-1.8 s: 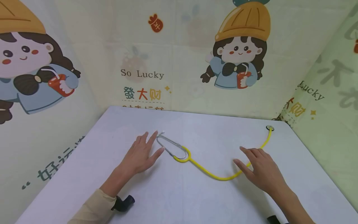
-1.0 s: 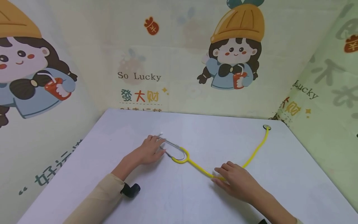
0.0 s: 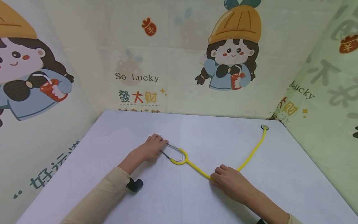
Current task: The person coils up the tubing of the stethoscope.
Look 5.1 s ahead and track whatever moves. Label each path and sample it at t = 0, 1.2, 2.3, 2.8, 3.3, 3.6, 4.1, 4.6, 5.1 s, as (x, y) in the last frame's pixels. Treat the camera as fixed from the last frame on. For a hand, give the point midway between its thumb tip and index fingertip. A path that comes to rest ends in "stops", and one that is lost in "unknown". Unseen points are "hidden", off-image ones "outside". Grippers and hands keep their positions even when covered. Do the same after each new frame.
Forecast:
yellow stethoscope: (188, 162) (193, 158) (201, 160) (197, 167) (208, 173) (213, 171) (215, 174) (216, 174) (219, 170)
left hand: (162, 149) (160, 153) (171, 165) (176, 170) (181, 174) (184, 175) (187, 177) (190, 177) (192, 178)
right hand: (214, 184) (214, 176) (206, 169) (201, 169) (200, 162) (197, 161) (196, 160) (197, 162) (198, 162)

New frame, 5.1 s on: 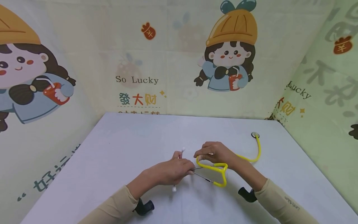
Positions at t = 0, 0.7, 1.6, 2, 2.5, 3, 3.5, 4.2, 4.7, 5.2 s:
yellow stethoscope: (217, 169) (214, 155) (202, 144) (200, 143) (198, 148) (197, 152) (192, 162) (206, 169) (207, 165) (207, 162)
left hand: (191, 177) (192, 172) (188, 161) (185, 159) (183, 160) (181, 161) (182, 166) (188, 176) (189, 173) (188, 173)
right hand: (197, 162) (199, 165) (195, 167) (194, 172) (195, 177) (196, 173) (194, 164) (198, 156) (201, 155) (198, 159)

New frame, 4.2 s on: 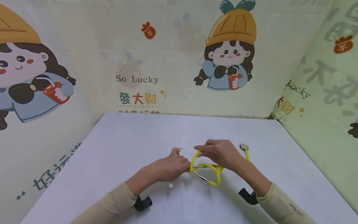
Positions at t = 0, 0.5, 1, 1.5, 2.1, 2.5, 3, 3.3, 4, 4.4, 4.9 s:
yellow stethoscope: (206, 167) (207, 164) (207, 161) (199, 145) (190, 140) (187, 141) (193, 149) (192, 157) (202, 166) (203, 166) (201, 162)
left hand: (188, 174) (189, 171) (188, 171) (186, 160) (180, 153) (176, 153) (181, 158) (183, 164) (187, 174) stops
right hand: (197, 155) (201, 154) (198, 158) (195, 160) (196, 168) (198, 170) (200, 165) (199, 160) (200, 154) (199, 152) (197, 153)

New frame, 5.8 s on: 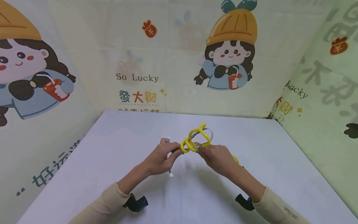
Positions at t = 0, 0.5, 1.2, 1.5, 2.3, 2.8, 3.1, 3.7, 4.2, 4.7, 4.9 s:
yellow stethoscope: (195, 139) (191, 136) (182, 135) (183, 138) (188, 151) (194, 160) (196, 162) (199, 166) (201, 167) (199, 160) (197, 154)
left hand: (184, 155) (181, 151) (173, 148) (173, 150) (177, 160) (180, 167) (181, 170) (184, 174) (187, 177) (187, 171) (186, 166)
right hand: (197, 153) (195, 157) (196, 166) (197, 166) (200, 159) (203, 154) (205, 152) (204, 153) (204, 156) (204, 159) (201, 157)

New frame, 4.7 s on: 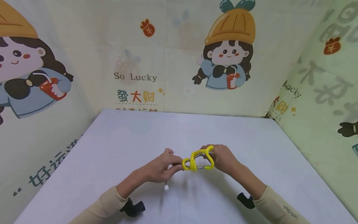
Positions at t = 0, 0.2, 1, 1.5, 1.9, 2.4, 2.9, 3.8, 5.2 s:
yellow stethoscope: (197, 160) (195, 153) (191, 142) (189, 144) (189, 145) (192, 150) (193, 150) stops
left hand: (185, 171) (184, 166) (180, 154) (178, 155) (177, 157) (180, 160) (181, 160) stops
right hand: (202, 159) (199, 157) (195, 158) (193, 165) (194, 173) (195, 172) (195, 169) (194, 165) (200, 158)

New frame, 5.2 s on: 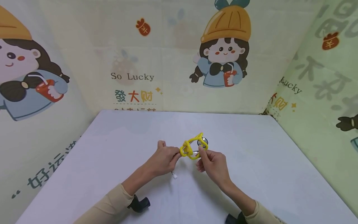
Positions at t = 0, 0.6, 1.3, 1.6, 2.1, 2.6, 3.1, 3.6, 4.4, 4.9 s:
yellow stethoscope: (193, 147) (192, 149) (192, 150) (193, 151) (192, 152) (191, 151) (191, 153) (190, 155) (193, 158) (194, 158)
right hand: (197, 156) (205, 154) (205, 146) (203, 148) (202, 149) (202, 149) (201, 151) (201, 153) (204, 157) (204, 158)

